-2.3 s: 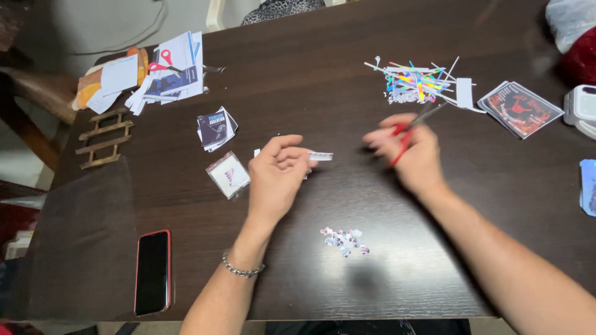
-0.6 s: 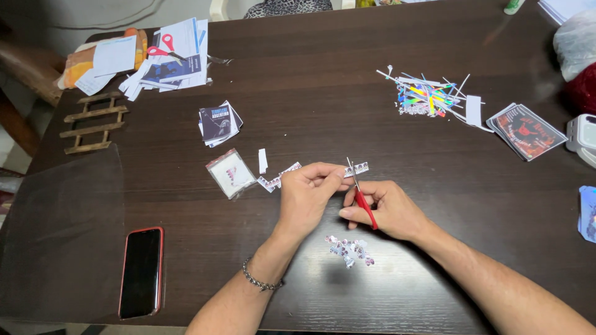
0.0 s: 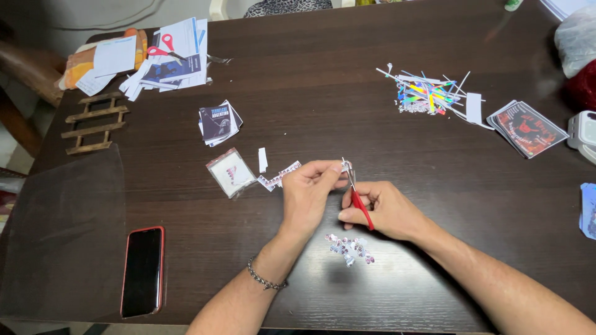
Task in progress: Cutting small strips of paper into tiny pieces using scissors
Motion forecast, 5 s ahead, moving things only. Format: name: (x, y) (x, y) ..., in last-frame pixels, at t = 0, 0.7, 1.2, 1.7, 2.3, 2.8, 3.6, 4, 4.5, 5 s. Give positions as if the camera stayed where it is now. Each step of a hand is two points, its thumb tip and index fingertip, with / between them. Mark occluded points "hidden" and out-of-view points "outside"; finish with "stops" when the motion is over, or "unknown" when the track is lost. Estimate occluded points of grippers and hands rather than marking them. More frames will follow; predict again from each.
red-handled scissors: (356, 195) (359, 192) (358, 194) (357, 196) (371, 185) (359, 196) (359, 196) (360, 197) (358, 195) (363, 193)
left hand: (338, 165)/(342, 162) (343, 171)/(346, 167) (339, 170)/(343, 166) (338, 168)/(342, 167) (334, 170)/(334, 163) (341, 172)/(336, 160) (341, 172)/(332, 159) (340, 174)/(327, 155) (343, 174)/(334, 165) (335, 167)/(337, 159)
right hand: (339, 218)/(342, 211) (340, 208)/(348, 213) (340, 210)/(352, 217) (340, 212)/(354, 220) (354, 211)/(360, 209) (343, 219)/(348, 216) (343, 218)/(354, 220) (346, 219)/(362, 222) (340, 212)/(352, 219) (348, 218)/(353, 215)

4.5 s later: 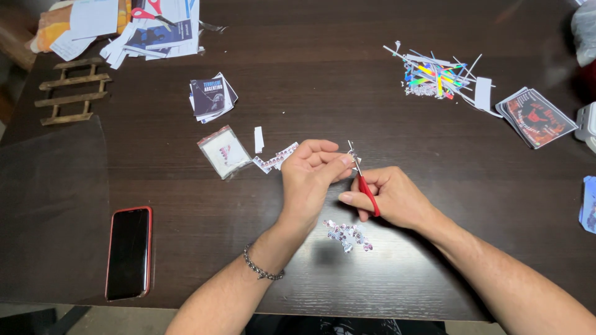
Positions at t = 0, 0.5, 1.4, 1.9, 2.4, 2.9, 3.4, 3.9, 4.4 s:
red-handled scissors: (361, 181) (366, 179) (362, 181) (373, 173) (388, 157) (373, 172) (362, 184) stops
small printed paper strip: (353, 158) (342, 150) (349, 161) (345, 154) (355, 171) (360, 162) (350, 156) (351, 156) (348, 161)
left hand: (347, 158)/(336, 148) (339, 150)/(341, 142) (344, 156)/(337, 143) (339, 154)/(342, 144) (348, 174)/(344, 148) (358, 166)/(360, 165) (347, 158)/(350, 159) (349, 157)/(353, 155) (345, 162)/(349, 162)
right hand: (341, 198)/(353, 206) (349, 205)/(354, 202) (344, 200)/(357, 205) (355, 197)/(360, 191) (360, 176)/(364, 153) (382, 179)/(354, 190) (347, 211)/(346, 203) (344, 202)/(347, 203) (346, 207)/(359, 212)

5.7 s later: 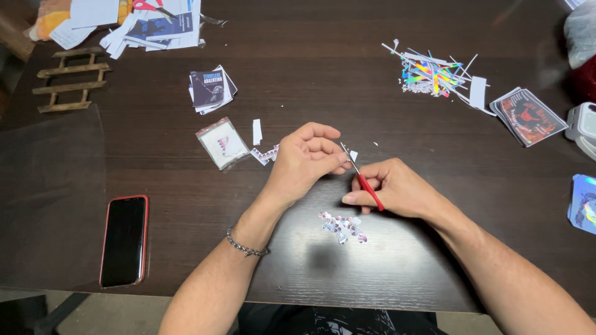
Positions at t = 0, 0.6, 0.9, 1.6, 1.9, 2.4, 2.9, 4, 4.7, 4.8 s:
red-handled scissors: (361, 179) (360, 178) (359, 174) (358, 178) (359, 178) (395, 141) (420, 124) (392, 138) (364, 166) (364, 166)
small printed paper piece with white back: (353, 155) (353, 155) (353, 155) (353, 155) (353, 155) (353, 155) (353, 155) (361, 150) (359, 134) (360, 135)
left hand: (344, 159)/(339, 136) (344, 153)/(330, 132) (344, 151)/(333, 140) (338, 153)/(333, 134) (341, 156)/(332, 137) (338, 155)/(330, 140) (324, 167)/(328, 151) (350, 149)/(345, 126) (352, 135)/(354, 134) (353, 136)/(356, 135)
right hand: (345, 204)/(354, 203) (344, 198)/(357, 204) (341, 193)/(352, 201) (342, 204)/(350, 203) (342, 201)/(352, 204) (367, 155)/(370, 155) (394, 125)/(394, 132) (366, 155)/(372, 132) (345, 184)/(346, 183) (346, 184)/(346, 184)

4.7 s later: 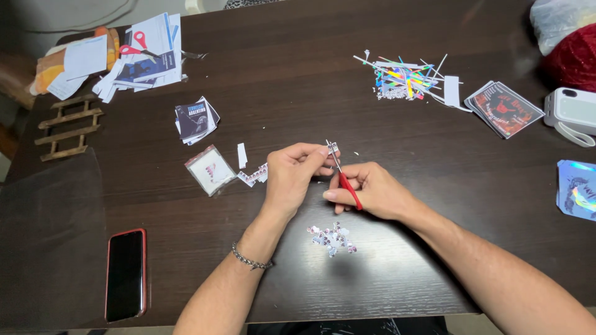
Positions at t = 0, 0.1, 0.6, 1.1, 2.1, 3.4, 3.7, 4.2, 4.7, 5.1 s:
red-handled scissors: (343, 178) (343, 178) (344, 175) (343, 173) (354, 170) (343, 178) stops
small printed paper piece with white back: (332, 149) (333, 149) (333, 148) (333, 149) (324, 159) (328, 155) (329, 155) (327, 154) (324, 150) (324, 150)
left hand: (327, 149)/(330, 148) (328, 151)/(332, 149) (325, 149)/(329, 147) (333, 153)/(336, 151) (320, 160)/(321, 157) (324, 155)/(319, 142) (325, 154)/(319, 143) (321, 152)/(314, 140) (319, 147)/(316, 143) (323, 155)/(327, 154)
right hand: (326, 198)/(328, 197) (327, 197)/(329, 197) (326, 194)/(333, 198) (327, 189)/(331, 195) (334, 191)/(340, 189) (325, 199)/(333, 198) (326, 198)/(335, 199) (326, 197)/(339, 202) stops

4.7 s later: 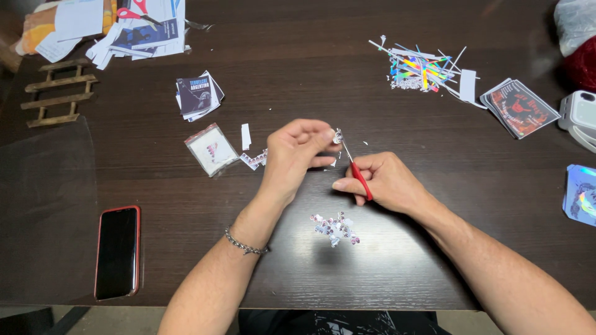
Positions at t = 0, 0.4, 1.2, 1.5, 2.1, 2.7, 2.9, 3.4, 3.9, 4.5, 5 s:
left hand: (332, 133)/(328, 129) (336, 142)/(339, 141) (336, 144)/(339, 145) (337, 144)/(340, 145) (328, 135)/(329, 129) (336, 143)/(333, 131) (334, 140)/(327, 127) (333, 134)/(335, 133) (328, 135)/(329, 134) (333, 140)/(327, 127) (334, 143)/(322, 128)

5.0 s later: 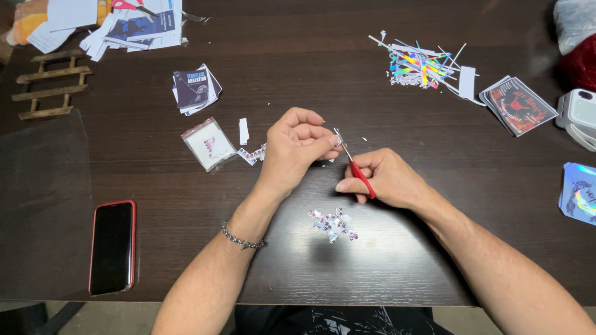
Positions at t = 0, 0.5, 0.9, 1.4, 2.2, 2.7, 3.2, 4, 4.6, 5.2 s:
red-handled scissors: (354, 166) (355, 164) (353, 163) (359, 155) (352, 165) (396, 127) (402, 121) (393, 133) (380, 138) (379, 141)
left hand: (334, 139)/(322, 123) (334, 136)/(315, 119) (336, 135)/(320, 129) (337, 133)/(334, 127) (334, 139)/(323, 122) (332, 147)/(329, 129) (331, 159)/(340, 140) (332, 153)/(346, 140) (331, 156)/(335, 156) (341, 154)/(335, 134)
right hand: (336, 189)/(348, 191) (336, 186)/(352, 190) (333, 181)/(347, 189) (337, 175)/(346, 180) (334, 189)/(344, 190) (367, 142)/(371, 144) (379, 125)/(377, 135) (367, 151)/(361, 143) (355, 156)/(371, 125) (354, 160)/(357, 138)

